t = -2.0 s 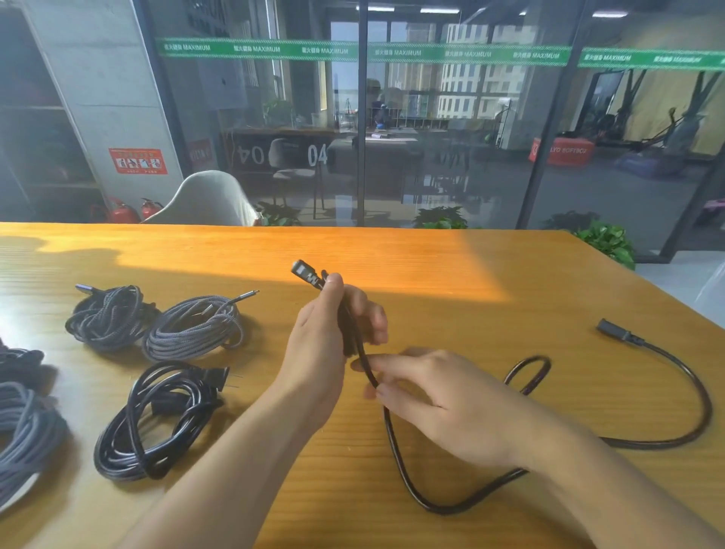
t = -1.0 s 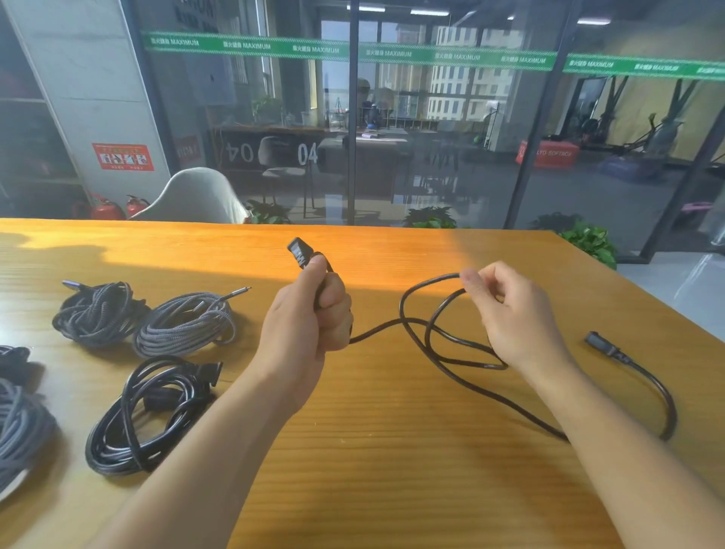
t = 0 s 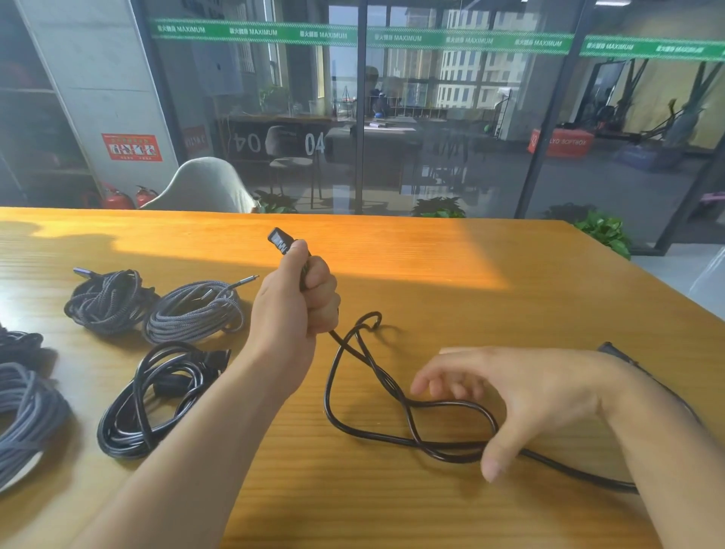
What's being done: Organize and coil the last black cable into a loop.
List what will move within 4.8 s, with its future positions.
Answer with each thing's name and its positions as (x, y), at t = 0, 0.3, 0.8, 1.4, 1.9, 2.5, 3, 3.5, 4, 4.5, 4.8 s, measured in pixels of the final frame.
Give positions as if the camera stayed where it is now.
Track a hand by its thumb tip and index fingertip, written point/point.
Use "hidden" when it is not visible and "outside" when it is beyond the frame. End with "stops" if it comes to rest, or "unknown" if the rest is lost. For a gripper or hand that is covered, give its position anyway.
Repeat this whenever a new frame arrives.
black power cable: (402, 400) (388, 362) (377, 353) (406, 341) (424, 372) (421, 308) (393, 361) (396, 345) (401, 355) (418, 369) (419, 317)
left hand: (304, 248)/(304, 290) (286, 248)/(286, 286) (279, 248)/(281, 284) (273, 247)/(273, 282) (336, 260)/(325, 299) (310, 250)/(298, 287) (314, 247)/(312, 292) (353, 255)/(321, 301) (379, 278)/(346, 324) (395, 295)/(363, 340) (433, 324)/(402, 375)
right hand: (477, 475)/(412, 398) (447, 300)/(429, 317) (447, 356)/(426, 348) (491, 279)/(452, 301) (479, 296)/(445, 295) (489, 279)/(512, 297) (430, 355)/(411, 313) (451, 349)/(481, 375) (465, 413)/(457, 407) (445, 327)/(494, 347) (443, 284)/(455, 309)

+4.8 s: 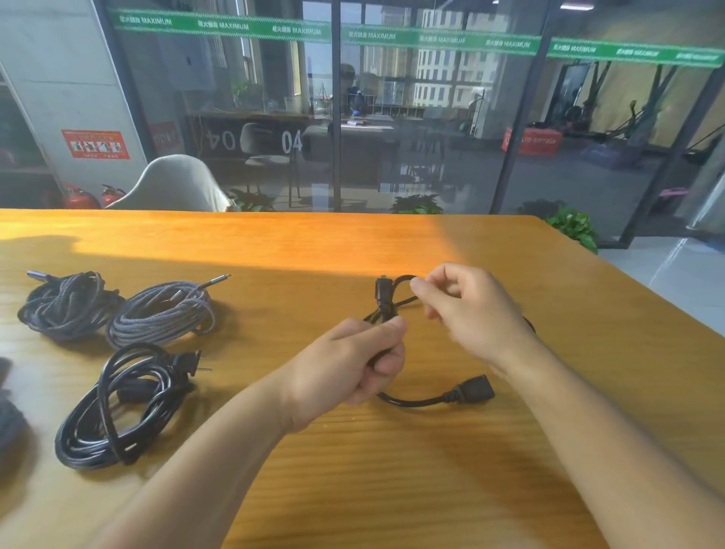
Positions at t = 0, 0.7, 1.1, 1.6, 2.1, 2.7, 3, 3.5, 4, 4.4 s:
black power cable: (391, 311) (401, 389) (329, 361) (363, 341) (366, 344) (371, 339) (375, 335) (357, 339) (354, 334) (351, 345)
left hand: (404, 318)/(374, 368) (350, 271)/(372, 335) (293, 249)/(321, 288) (291, 232)/(274, 289) (303, 244)/(278, 300) (262, 239)/(256, 289) (266, 242)/(261, 291) (267, 245)/(263, 292) (261, 235)/(259, 289) (261, 239)/(258, 289)
right hand: (415, 278)/(427, 303) (364, 331)/(340, 295) (345, 399)/(326, 375) (393, 339)/(416, 367) (404, 328)/(389, 333) (450, 335)/(443, 327) (447, 342)/(440, 338) (444, 347)/(425, 320) (454, 305)/(478, 344) (440, 320)/(418, 322)

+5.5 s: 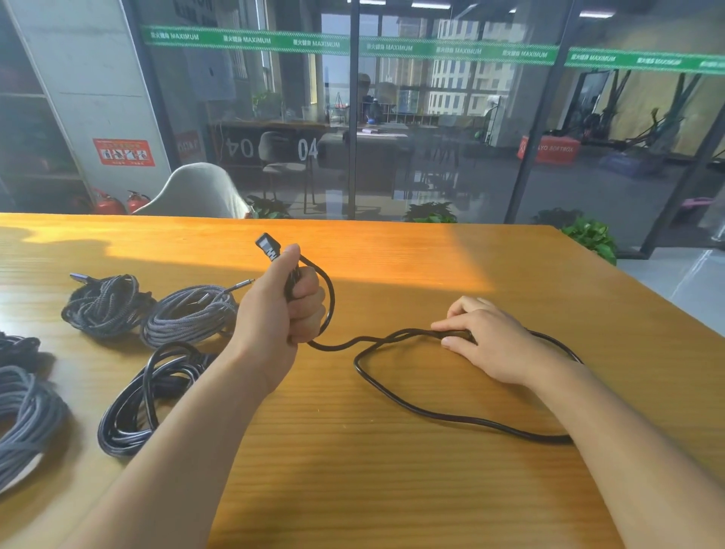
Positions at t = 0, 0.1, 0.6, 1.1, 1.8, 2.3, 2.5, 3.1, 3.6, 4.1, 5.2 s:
black power cable: (379, 341) (380, 339) (413, 385) (421, 395) (412, 358) (402, 415) (384, 448) (349, 405) (385, 345) (386, 361) (410, 363)
left hand: (297, 252)/(293, 298) (298, 252)/(294, 300) (303, 257)/(299, 301) (303, 258)/(297, 299) (290, 248)/(291, 296) (306, 248)/(304, 299) (308, 245)/(305, 299) (329, 248)/(321, 305) (325, 246)/(315, 302) (302, 236)/(279, 289) (397, 275)/(395, 348)
right hand: (440, 336)/(427, 321) (445, 329)/(431, 320) (450, 315)/(429, 321) (461, 327)/(442, 301) (460, 322)/(497, 359) (393, 351)/(385, 336) (367, 427)/(362, 397) (358, 407)/(367, 408) (386, 356)/(407, 379) (449, 378)/(458, 394) (402, 305)/(408, 340)

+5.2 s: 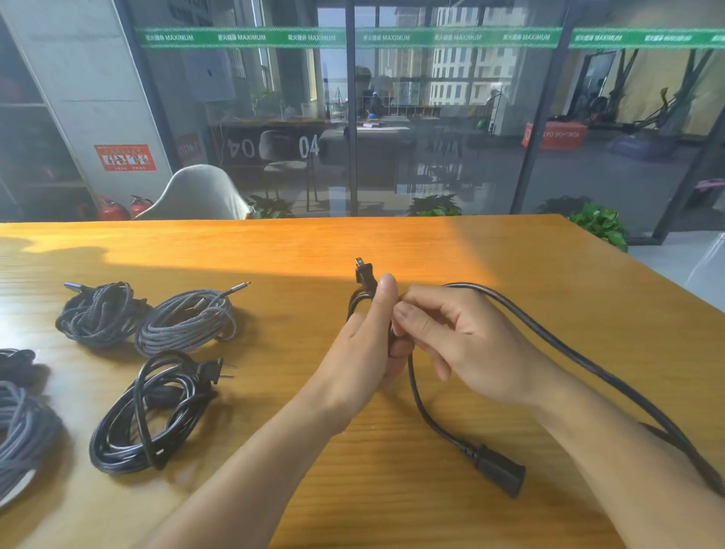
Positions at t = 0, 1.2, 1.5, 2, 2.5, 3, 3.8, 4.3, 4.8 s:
black power cable: (410, 368) (395, 362) (389, 359) (420, 323) (398, 312) (361, 304) (401, 315) (405, 336) (389, 321)
left hand: (393, 274)/(394, 351) (361, 261)/(348, 310) (340, 260)/(317, 312) (378, 284)/(353, 336) (401, 289)/(401, 347) (331, 270)/(342, 300) (366, 278)/(351, 324) (391, 318)/(366, 360) (390, 274)/(396, 343)
right hand: (400, 306)/(407, 343) (374, 380)/(404, 403) (451, 346)/(443, 354) (424, 308)/(482, 332) (426, 281)/(419, 324) (396, 327)/(399, 374) (403, 358)/(410, 363) (473, 293)/(490, 316) (415, 287)/(403, 315)

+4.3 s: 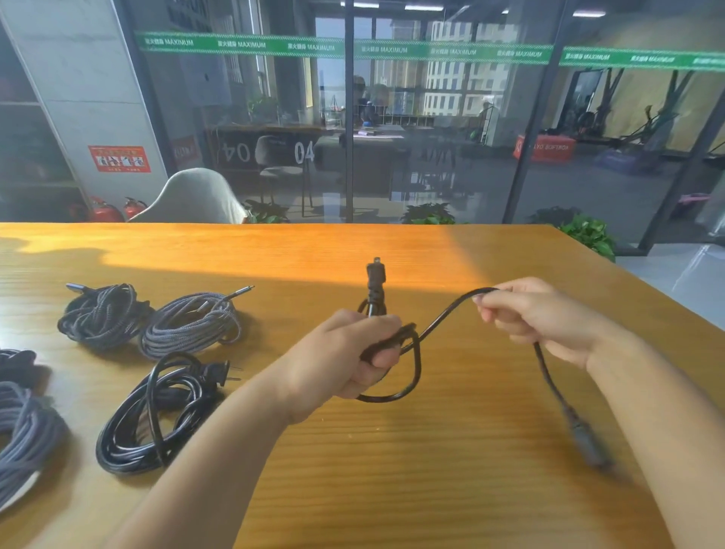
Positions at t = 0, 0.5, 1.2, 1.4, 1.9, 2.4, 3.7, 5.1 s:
black power cable: (410, 340) (396, 325) (368, 295) (388, 300) (383, 297) (402, 314) (370, 306) (375, 318)
left hand: (399, 322)/(375, 362) (397, 280)/(402, 347) (373, 265)/(378, 306) (380, 263)/(371, 317) (332, 256)/(365, 334) (369, 268)/(388, 356) (323, 258)/(343, 269) (334, 263)/(362, 272)
right hand: (473, 299)/(490, 322) (423, 293)/(410, 320) (390, 321)/(385, 329) (410, 330)/(404, 303) (459, 241)/(429, 265) (440, 249)/(426, 286) (395, 305)/(387, 323) (387, 328)/(356, 288)

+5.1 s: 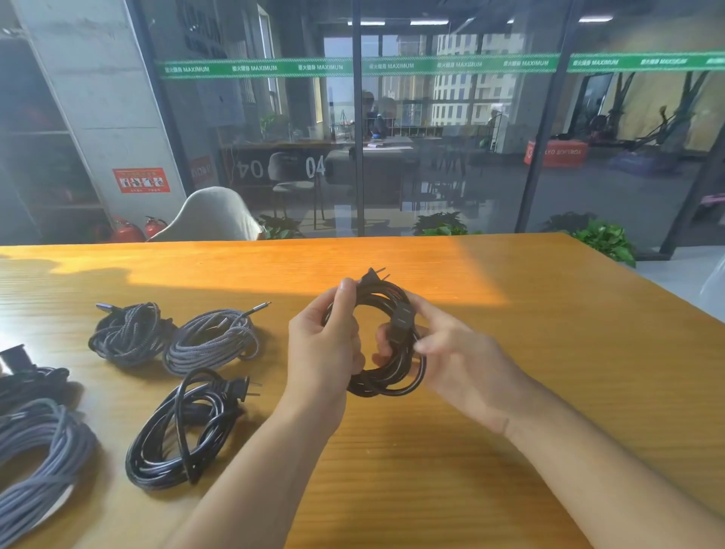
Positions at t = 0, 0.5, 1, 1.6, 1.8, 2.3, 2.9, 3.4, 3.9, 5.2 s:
black power cable: (391, 334) (397, 309) (433, 332) (431, 336) (451, 337) (425, 344) (424, 350) (412, 337) (415, 343) (411, 336)
left hand: (349, 281)/(377, 289) (363, 284)/(378, 290) (390, 290)/(400, 300) (399, 323)/(424, 334) (417, 337)/(441, 357) (421, 357)/(410, 296) (402, 308)/(403, 300) (353, 310)/(365, 323) (374, 312)/(392, 327) (397, 301)/(411, 332)
right hand: (402, 344)/(371, 304) (402, 308)/(417, 267) (465, 281)/(432, 309) (484, 263)/(458, 297) (510, 256)/(481, 292) (456, 278)/(430, 307) (448, 298)/(436, 326) (452, 282)/(446, 305) (459, 281)/(446, 308) (432, 298)/(448, 351)

